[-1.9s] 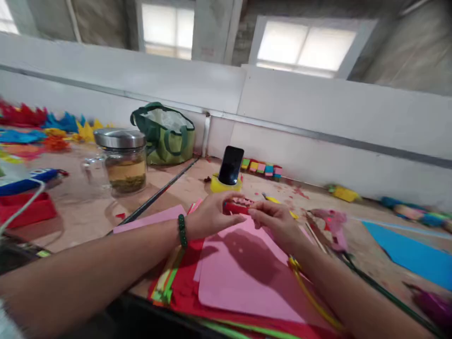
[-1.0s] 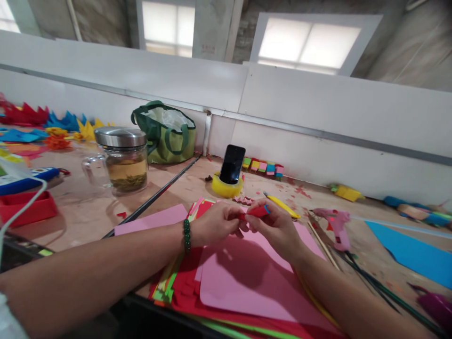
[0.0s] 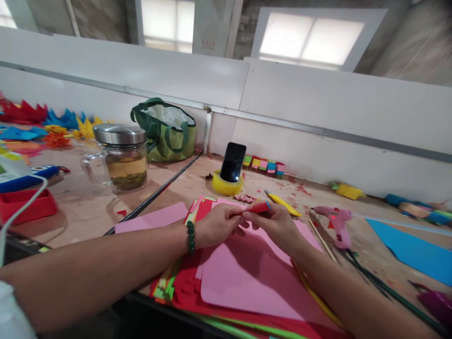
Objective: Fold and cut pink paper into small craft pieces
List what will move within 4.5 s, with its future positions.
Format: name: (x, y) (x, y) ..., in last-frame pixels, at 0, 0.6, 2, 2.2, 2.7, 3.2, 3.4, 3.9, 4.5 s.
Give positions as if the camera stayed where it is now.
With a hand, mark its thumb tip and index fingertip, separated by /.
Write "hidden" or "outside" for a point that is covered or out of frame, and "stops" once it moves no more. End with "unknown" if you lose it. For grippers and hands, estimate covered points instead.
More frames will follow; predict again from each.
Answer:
small folded red paper piece: (257, 208) (259, 212) (247, 222) (244, 229) (250, 196) (252, 207) (253, 208) (255, 208) (245, 222)
left hand: (248, 218)/(255, 225) (248, 214)/(250, 224) (250, 219)/(255, 189) (250, 218)/(250, 189) (255, 211)/(255, 209) (244, 216)/(245, 229) (244, 220)/(251, 230) (244, 215)/(245, 227) (249, 213)/(248, 225)
right hand: (243, 214)/(244, 216) (247, 211)/(248, 215) (248, 209)/(250, 223) (248, 210)/(252, 224) (256, 198)/(255, 202) (245, 212)/(247, 214) (247, 209)/(250, 217) (246, 212)/(248, 219) (251, 226)/(240, 222)

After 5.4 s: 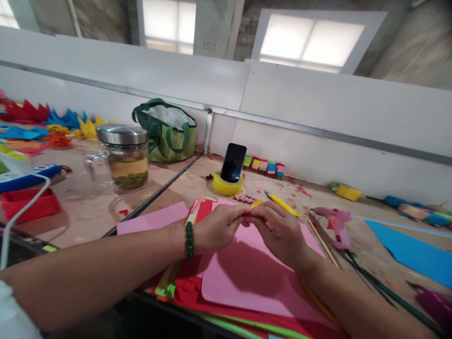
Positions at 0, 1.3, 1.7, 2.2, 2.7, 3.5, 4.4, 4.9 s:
left hand: (247, 217)/(258, 221) (247, 211)/(255, 209) (243, 211)/(252, 218) (236, 216)/(246, 223) (240, 217)/(243, 228) (246, 214)/(253, 221) (249, 214)/(249, 179) (254, 219)/(263, 215)
right hand: (252, 216)/(245, 218) (248, 212)/(251, 214) (246, 213)/(248, 216) (245, 216)/(245, 219) (244, 216)/(244, 221) (250, 224)/(242, 221) (250, 211)/(251, 213) (254, 219)/(252, 225)

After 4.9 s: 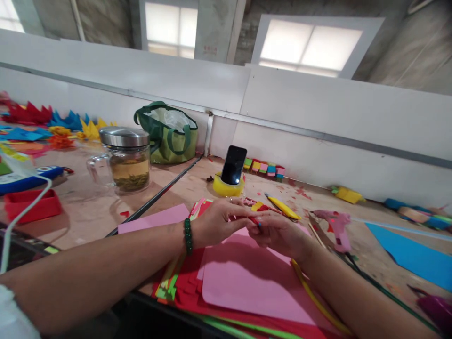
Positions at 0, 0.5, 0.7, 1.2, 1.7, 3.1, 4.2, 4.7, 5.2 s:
small folded red paper piece: (255, 221) (250, 215) (249, 213) (269, 222) (281, 297) outside outside outside hidden
scissors with yellow and orange handles: (296, 266) (296, 266) (296, 266) (351, 300) outside outside hidden hidden (328, 300)
left hand: (254, 221)/(263, 217) (257, 218)/(255, 222) (261, 219)/(254, 229) (278, 230)/(274, 239) (305, 324)/(297, 317) outside unknown
right hand: (255, 221)/(253, 227) (253, 216)/(255, 220) (250, 213)/(251, 221) unknown

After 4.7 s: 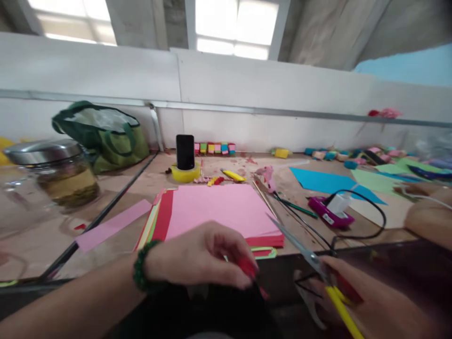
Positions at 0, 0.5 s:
left hand: (250, 283)/(254, 268) (205, 176)/(200, 170)

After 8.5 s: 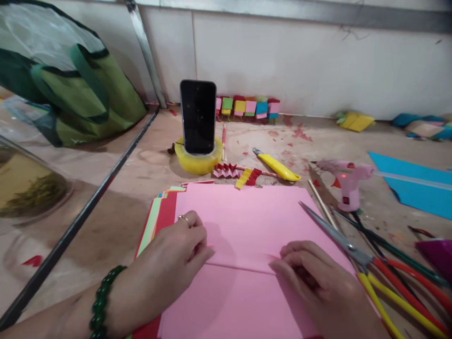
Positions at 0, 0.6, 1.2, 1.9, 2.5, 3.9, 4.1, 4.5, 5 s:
pink paper strip: (240, 261) (247, 268) (251, 269) (249, 287) (242, 275) (242, 271) (246, 275) (246, 281) (248, 316)
left hand: (207, 243)/(195, 257) (225, 274)/(238, 268) (213, 266)/(218, 249) (212, 289)/(214, 288) (203, 275)/(202, 285) (208, 286)/(238, 288) (190, 285)/(223, 286) (196, 286)/(208, 274) (234, 303)/(244, 294)
right hand: (280, 261)/(285, 271) (271, 291)/(254, 277) (312, 295)/(284, 279) (303, 317)/(277, 306) (289, 284)/(281, 295) (270, 295)/(248, 288) (298, 297)/(268, 291) (299, 296)/(283, 272) outside

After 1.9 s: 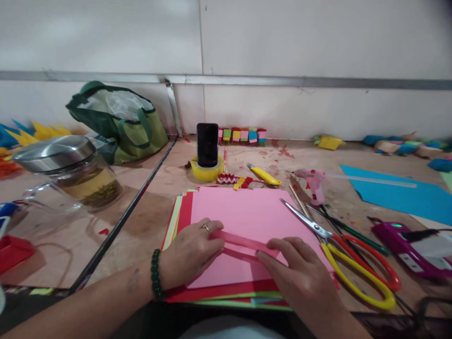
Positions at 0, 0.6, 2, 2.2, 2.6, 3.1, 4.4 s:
pink paper strip: (242, 245) (238, 241) (238, 239) (241, 242) (240, 240) (240, 253) (241, 257)
left hand: (219, 246)/(219, 251) (212, 240)/(211, 248) (216, 247)/(235, 249) (204, 247)/(225, 249) (209, 241)/(216, 237) (232, 248)/(239, 247) (222, 260)/(222, 272)
right hand: (274, 256)/(260, 255) (269, 244)/(265, 254) (257, 252)/(243, 250) (276, 254)/(257, 253) (273, 247)/(263, 235) (265, 268)/(248, 256) (270, 259)/(259, 258)

